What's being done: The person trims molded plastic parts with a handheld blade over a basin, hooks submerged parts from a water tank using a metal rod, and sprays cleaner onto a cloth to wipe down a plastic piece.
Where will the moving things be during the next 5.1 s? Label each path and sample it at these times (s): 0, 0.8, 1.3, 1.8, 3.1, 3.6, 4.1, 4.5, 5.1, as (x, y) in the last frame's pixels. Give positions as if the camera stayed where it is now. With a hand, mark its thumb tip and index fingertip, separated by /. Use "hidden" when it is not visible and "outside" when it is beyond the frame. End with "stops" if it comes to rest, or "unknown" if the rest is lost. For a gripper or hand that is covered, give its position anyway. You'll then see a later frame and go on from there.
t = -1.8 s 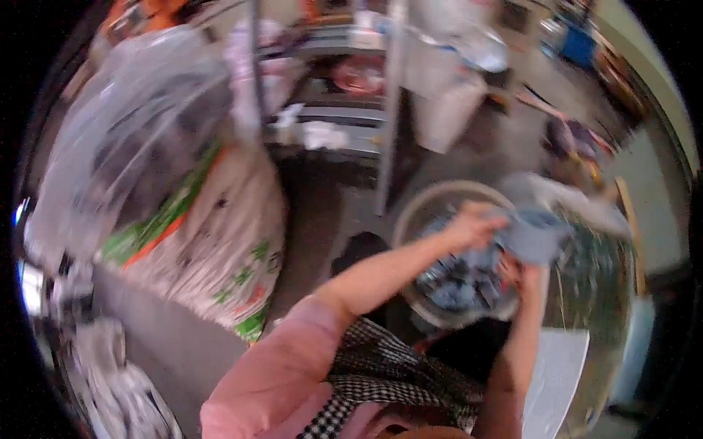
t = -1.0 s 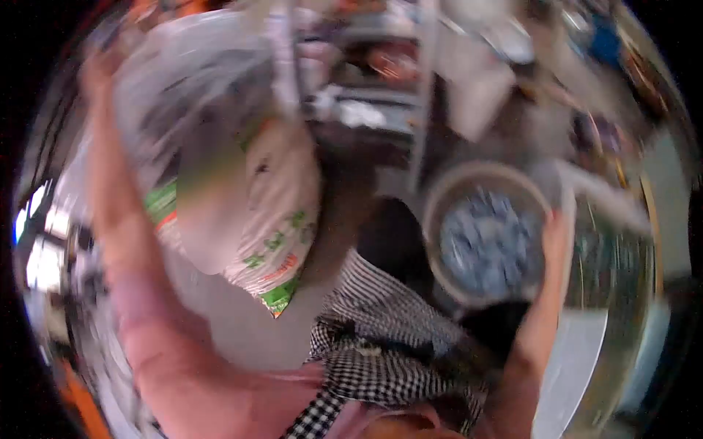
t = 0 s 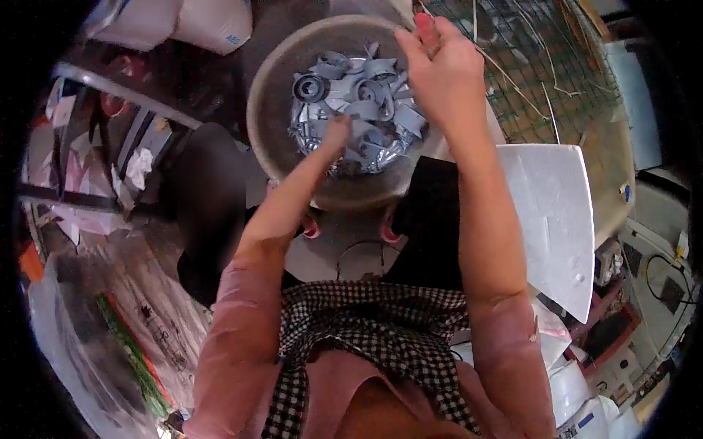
red-handled trimming knife: (425, 27) (332, 120) (327, 133) (321, 131) hidden hidden hidden hidden hidden
gray plastic jug top with handle: (366, 137) (255, 88) (236, 114) (229, 113) (208, 123) (236, 118) (237, 102) (195, 143) hidden
left hand: (348, 117)/(348, 122) (201, 112)/(240, 104) (182, 129)/(229, 137) (179, 132)/(242, 141) (173, 194)/(201, 218) (190, 196)/(217, 222) (186, 179)/(216, 210) (194, 168)/(221, 181) unknown
right hand: (399, 36)/(423, 35) (286, 61)/(289, 72) (283, 58)/(286, 73) (282, 60)/(283, 73) (286, 110)/(280, 80) (292, 138)/(270, 120) (284, 123)/(280, 105) (327, 116)/(346, 123) (388, 95)/(391, 84)

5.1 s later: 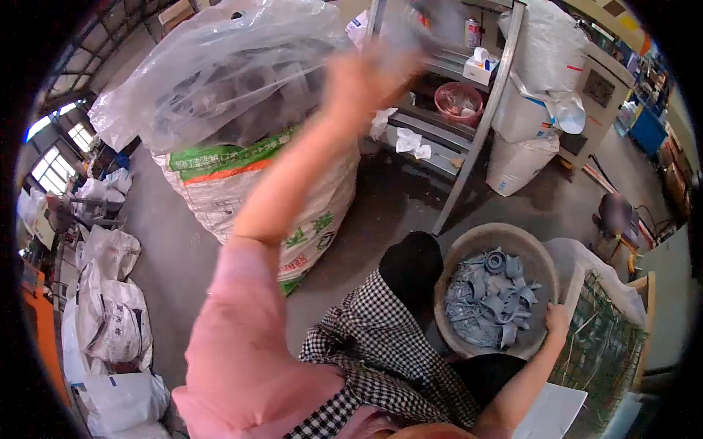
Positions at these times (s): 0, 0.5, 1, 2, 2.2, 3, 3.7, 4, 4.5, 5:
red-handled trimming knife: hidden (574, 298) (579, 313) (545, 303) (542, 298) (551, 293) (549, 303) (542, 296) (548, 312) (587, 301)
gray plastic jug top with handle: hidden (502, 331) (502, 331) (514, 253) (517, 256) (552, 254) (466, 75) (380, 26) hidden hidden
left hand: (408, 75)/(399, 63) (503, 152)/(501, 139) (516, 339)/(525, 339) (539, 235)/(539, 252) (539, 238)/(538, 256) (524, 289)/(532, 272) (453, 112)/(440, 125) (352, 48)/(339, 75) (359, 39)/(347, 35) (488, 320)/(503, 302)
right hand: (547, 310)/(550, 309) (565, 303)/(569, 301) (575, 312)/(575, 320) (571, 264)/(552, 269) (566, 259)/(546, 264) (585, 271)/(574, 261) (577, 268)/(563, 264) (567, 260)/(552, 260) (576, 275)/(571, 275) (582, 291)/(580, 294)

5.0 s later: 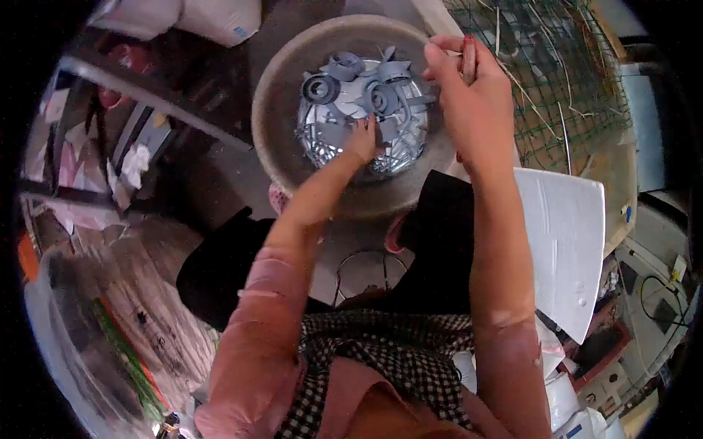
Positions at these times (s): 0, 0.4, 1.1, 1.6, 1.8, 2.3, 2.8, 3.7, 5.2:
red-handled trimming knife: (469, 55) (495, 53) (373, 149) (340, 157) (347, 156) (376, 132) (349, 147) (303, 96) hidden
gray plastic jug top with handle: (379, 130) (370, 124) (295, 96) (258, 90) (277, 87) (313, 67) (268, 86) (193, 108) (326, 93)
left hand: (381, 151)/(371, 118) (363, 121)/(367, 105) (196, 101)/(237, 87) (282, 181)/(270, 177) (296, 183)/(276, 180) (159, 175)/(259, 163) (197, 170)/(237, 175) (134, 175)/(180, 201) (205, 156)/(244, 198)
right hand: (432, 52)/(439, 52) (457, 44)/(463, 45) (290, 96)/(314, 87) (289, 76)/(280, 100) (300, 85)/(299, 96) (335, 58)/(325, 85) (310, 60)/(297, 91) (305, 94)/(309, 91) (319, 142)/(300, 109)

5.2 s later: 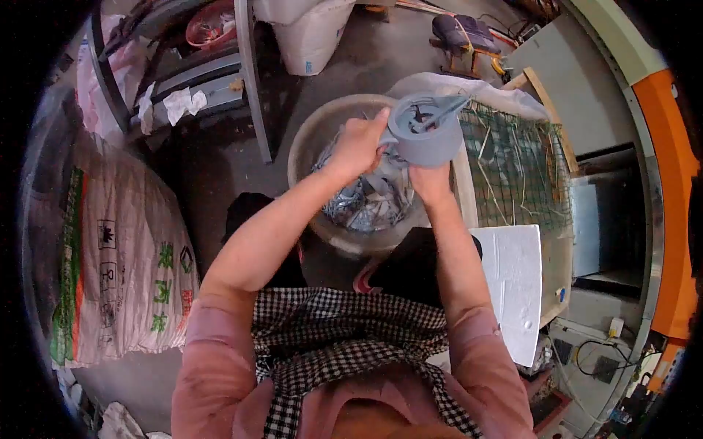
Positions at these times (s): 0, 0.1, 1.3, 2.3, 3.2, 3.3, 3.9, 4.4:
red-handled trimming knife: hidden hidden (452, 174) (564, 331) (525, 315) stops
gray plastic jug top with handle: (425, 130) (424, 130) (397, 102) (535, 311) (530, 313) (530, 313) (530, 313) (558, 323)
long metal rod: hidden hidden hidden (559, 350) (523, 315) (537, 338) (517, 403) (521, 380)
white foam board: (510, 288) (510, 288) (510, 288) (510, 288) (503, 306) stops
left hand: (389, 115)/(378, 149) (385, 115)/(377, 150) (389, 106)/(388, 127) (547, 325)/(554, 318) (525, 304)/(531, 304) stops
right hand: (409, 150)/(413, 129) (407, 154)/(408, 134) (449, 190)/(451, 185) (566, 328)/(559, 325) (523, 344)/(527, 342) (540, 367)/(543, 366) (532, 431)/(529, 436) (528, 398)/(526, 400)

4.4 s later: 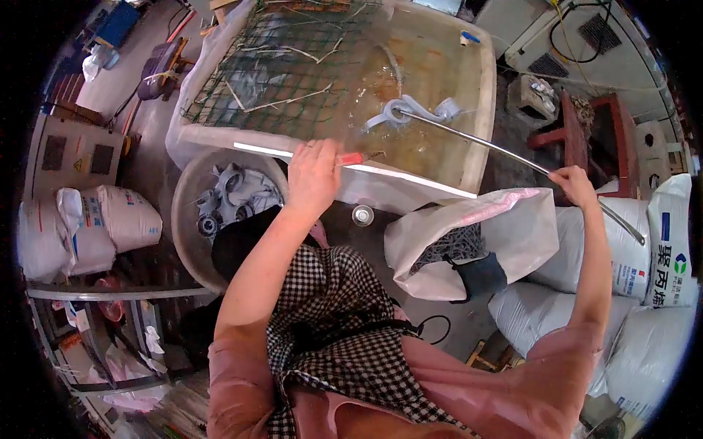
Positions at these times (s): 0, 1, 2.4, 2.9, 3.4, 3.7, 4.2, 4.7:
red-handled trimming knife: (353, 158) (352, 163) (351, 165) (354, 175) (352, 175) (355, 174) stops
gray plastic jug top with handle: (398, 111) (327, 102) (327, 102) hidden hidden hidden hidden hidden
gray plastic jug top with handle: (446, 110) (446, 110) (408, 91) (354, 78) hidden hidden hidden hidden
long metal rod: (525, 162) (472, 122) (518, 160) (428, 108) (435, 102) (471, 120) (417, 100) (447, 76)
left hand: (337, 159)/(335, 149) (335, 165)/(333, 156) (332, 167)/(330, 160) (330, 170)/(328, 163) (332, 171)/(328, 162) (334, 168)/(330, 161) stops
right hand: (552, 176)/(557, 177) (477, 128)/(484, 129) (527, 169)/(532, 171) (428, 110)/(437, 112) (436, 104)/(438, 102) (488, 128)/(487, 124) (422, 100)/(423, 97) (446, 79)/(448, 73)

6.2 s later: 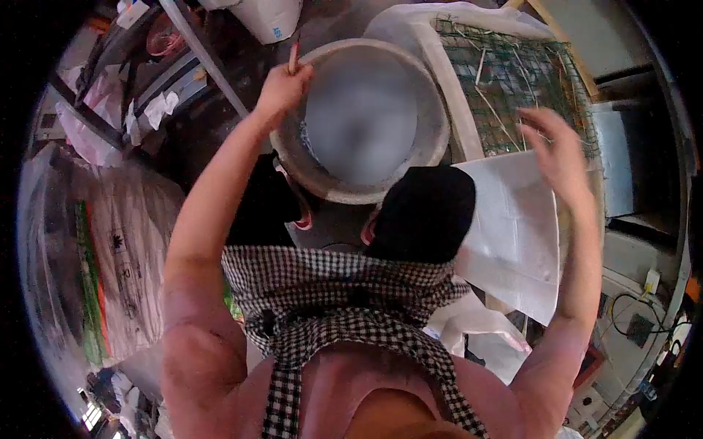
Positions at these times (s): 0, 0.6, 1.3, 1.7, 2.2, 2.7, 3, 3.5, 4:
red-handled trimming knife: (293, 58) (269, 68) (275, 45) (265, 66) (274, 105) (253, 61) (280, 66) (395, 18) hidden
gray plastic jug top with handle: hidden (385, 89) (319, 53) (321, 69) (314, 70) (294, 53) (284, 58) (310, 58) (296, 57)
left hand: (314, 65)/(316, 75) (282, 72)/(289, 81) (283, 42)/(291, 56) (281, 61)/(292, 86) (271, 55)/(297, 74) (284, 68)/(295, 69) (306, 77)/(257, 52) (310, 78)/(278, 63) (249, 65)/(278, 67)
right hand: (526, 129)/(526, 114) (395, 93)/(399, 85) (347, 75)/(319, 50) (326, 65)/(340, 33) (334, 63)/(333, 37) (351, 66)/(348, 32) (284, 75)/(311, 55) outside (330, 74)/(327, 57)

